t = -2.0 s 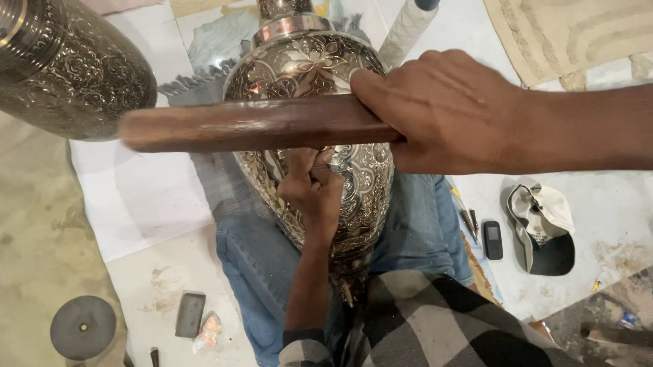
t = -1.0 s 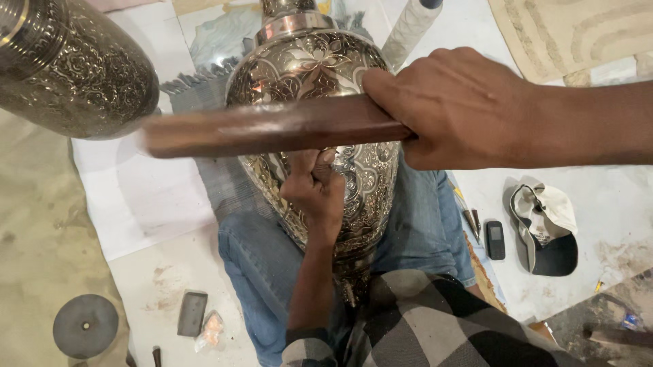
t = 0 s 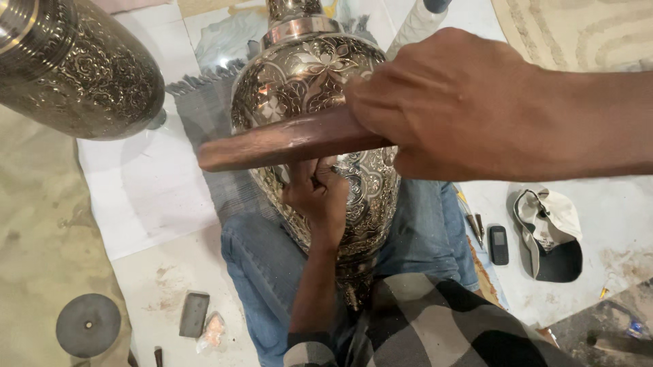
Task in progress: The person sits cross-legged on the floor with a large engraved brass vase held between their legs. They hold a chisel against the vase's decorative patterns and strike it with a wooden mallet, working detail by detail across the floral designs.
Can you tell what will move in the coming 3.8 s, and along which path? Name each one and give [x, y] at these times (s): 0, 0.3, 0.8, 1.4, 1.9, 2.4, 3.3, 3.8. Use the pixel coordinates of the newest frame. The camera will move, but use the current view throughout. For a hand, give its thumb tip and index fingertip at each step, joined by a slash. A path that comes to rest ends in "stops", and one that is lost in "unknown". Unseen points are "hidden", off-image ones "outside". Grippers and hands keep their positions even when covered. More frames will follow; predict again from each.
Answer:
wooden mallet stick: [311, 135] [294, 123] [329, 137] [444, 125] [404, 72] [413, 82] [419, 56] [432, 97]
small dark metal chisel: [323, 149] [332, 148] [353, 150] [381, 153] [385, 141] [395, 130] stops
left hand: [319, 152]/[322, 147] [330, 149]/[331, 143] [342, 153]/[337, 149] [378, 157]/[371, 132] [376, 142]/[381, 123] [384, 136]/[397, 115] [389, 135]/[398, 118] [386, 142]/[395, 119]
right hand: [415, 120]/[380, 88] [403, 113]/[377, 86] [446, 141]/[415, 102] [459, 204]/[464, 190] [461, 126]/[465, 89] [513, 98]/[502, 68] [513, 104]/[507, 79] [520, 114]/[516, 91]

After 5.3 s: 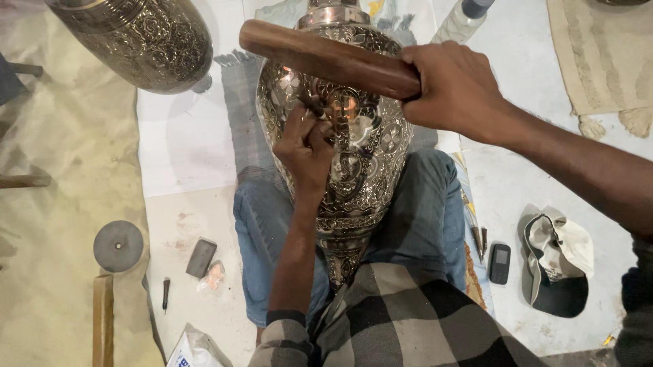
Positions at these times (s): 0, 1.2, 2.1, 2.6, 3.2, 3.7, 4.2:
wooden mallet stick: [342, 63] [323, 85] [291, 131] [274, 129] [269, 130] [337, 96] [346, 93]
small dark metal chisel: [315, 108] [318, 138] [303, 148] [296, 151] [295, 151] [298, 144] [302, 158]
left hand: [314, 115]/[319, 94] [310, 132]/[320, 115] [303, 153]/[291, 134] [301, 160]/[285, 137] [307, 155]/[296, 136] [302, 145]/[300, 120] [301, 154]/[303, 138]
right hand: [409, 105]/[404, 79] [361, 139]/[370, 104] [346, 130]/[332, 106] [331, 127]/[324, 114] [320, 140]/[313, 112] [336, 152]/[343, 126] [358, 147]/[365, 125]

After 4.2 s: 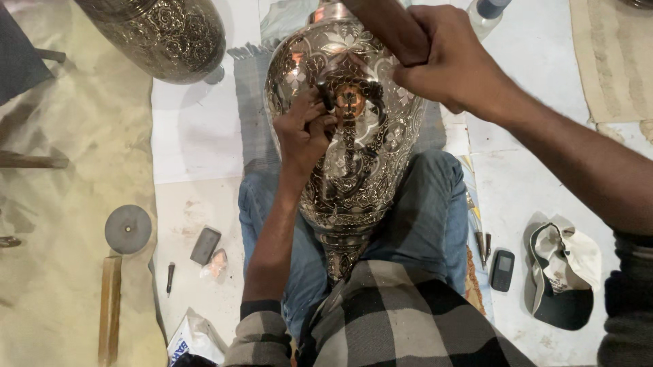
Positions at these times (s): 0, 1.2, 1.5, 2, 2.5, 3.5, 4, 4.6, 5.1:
wooden mallet stick: [386, 18] [328, 69] [336, 89] [344, 61] [346, 77] [314, 65] [324, 24] [303, 20] [292, 57]
small dark metal chisel: [328, 100] [326, 113] [326, 116] [329, 110] [330, 109] [313, 99] [311, 79] [309, 93] [308, 104]
left hand: [327, 96]/[331, 76] [316, 121]/[327, 102] [316, 114]/[331, 98] [318, 114]/[331, 97] [321, 107]/[334, 88] [315, 105]/[314, 71] [316, 84]/[324, 56] [307, 98]/[315, 74] [305, 113]/[317, 86]
right hand: [394, 83]/[402, 60] [399, 121]/[396, 94] [399, 121]/[396, 93] [406, 122]/[402, 100] [403, 119]/[401, 91] [364, 77]/[363, 41] [376, 78]/[372, 46] [364, 76]/[358, 38] [359, 94]/[357, 59]

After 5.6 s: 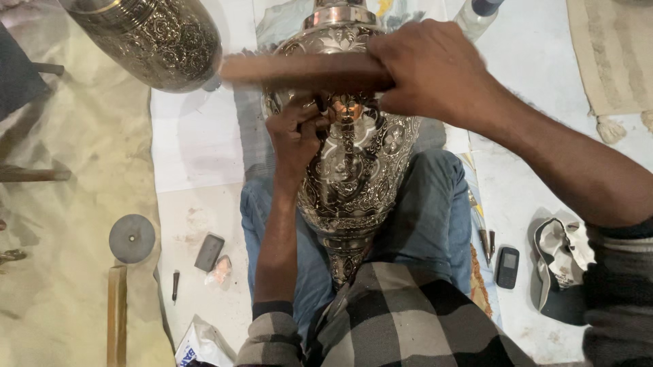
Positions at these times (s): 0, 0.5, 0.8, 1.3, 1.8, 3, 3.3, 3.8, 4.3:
wooden mallet stick: [318, 72] [320, 26] [331, 58] outside [285, 4] [338, 9] [280, 1] [291, 41] [294, 6]
small dark metal chisel: [320, 103] [323, 90] [324, 91] [310, 78] [309, 80] [291, 69] [290, 76] stops
left hand: [314, 99]/[327, 77] [316, 95]/[324, 71] [315, 93]/[328, 66] [315, 82]/[313, 50] [314, 93]/[314, 59] [290, 65]/[297, 38] [286, 85]/[292, 47] [281, 89]/[291, 49] [291, 82]/[301, 47]
right hand: [377, 91]/[374, 60] [395, 80]/[395, 50] [397, 84]/[396, 53] [368, 62]/[372, 35] [365, 69]/[363, 32] [382, 102]/[382, 52] [363, 81]/[353, 42] [369, 89]/[360, 52] [374, 88]/[372, 49]

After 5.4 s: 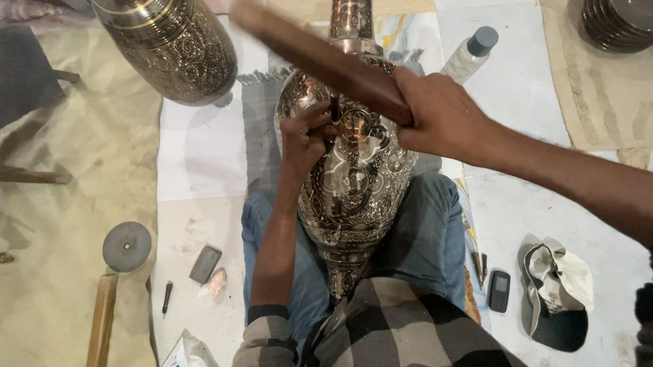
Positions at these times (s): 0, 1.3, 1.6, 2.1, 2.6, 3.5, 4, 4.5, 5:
wooden mallet stick: [332, 67] [347, 29] [339, 64] [400, 37] [352, 68] [358, 50] [360, 77] [375, 47] [390, 18]
small dark metal chisel: [335, 109] [334, 99] [325, 99] [339, 97] [338, 98] [343, 96] [343, 101] [341, 87] [344, 79]
left hand: [328, 113]/[343, 86] [337, 101]/[344, 71] [328, 96]/[341, 74] [341, 95]/[356, 65] [334, 89]/[352, 67] [338, 95]/[361, 71] [336, 95]/[359, 65] [339, 83]/[356, 60] [342, 85]/[356, 48]
right hand: [401, 127]/[403, 95] [390, 91]/[387, 59] [396, 118]/[387, 87] [405, 101]/[404, 69] [412, 113]/[412, 81] [414, 123]/[416, 93] [409, 121]/[417, 87] [415, 110]/[415, 82] [399, 73]/[405, 38]

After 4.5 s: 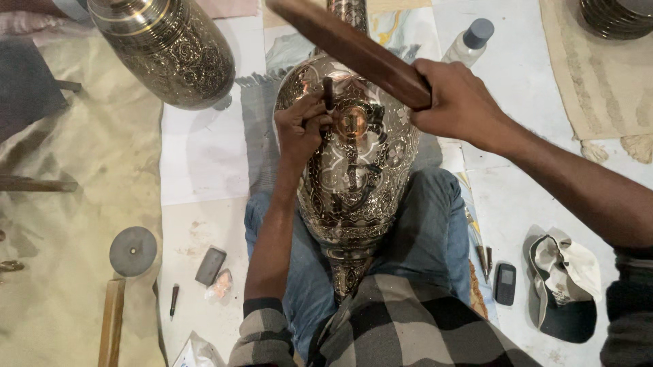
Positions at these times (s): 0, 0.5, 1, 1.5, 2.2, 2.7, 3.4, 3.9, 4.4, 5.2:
wooden mallet stick: [359, 54] [370, 26] [371, 14] [411, 12] [353, 53] [371, 64] [394, 83] [305, 49] [324, 68] [314, 40]
small dark metal chisel: [329, 95] [331, 87] [331, 88] [338, 81] [340, 87] [344, 90] [314, 92] [313, 97] [316, 98] [318, 91]
left hand: [326, 90]/[341, 67] [330, 92]/[341, 55] [333, 90]/[340, 53] [336, 86]/[348, 52] [335, 92]/[351, 64] [338, 95]/[353, 77] [319, 93]/[319, 66] [320, 99]/[317, 65] [320, 96]/[320, 64] [323, 93]/[329, 64]
right hand: [402, 115]/[402, 87] [383, 80]/[386, 44] [390, 72]/[389, 42] [387, 61]/[388, 29] [404, 103]/[399, 79] [411, 115]/[412, 93] [423, 153]/[430, 108] [366, 106]/[364, 63] [380, 105]/[374, 70] [377, 91]/[374, 54]

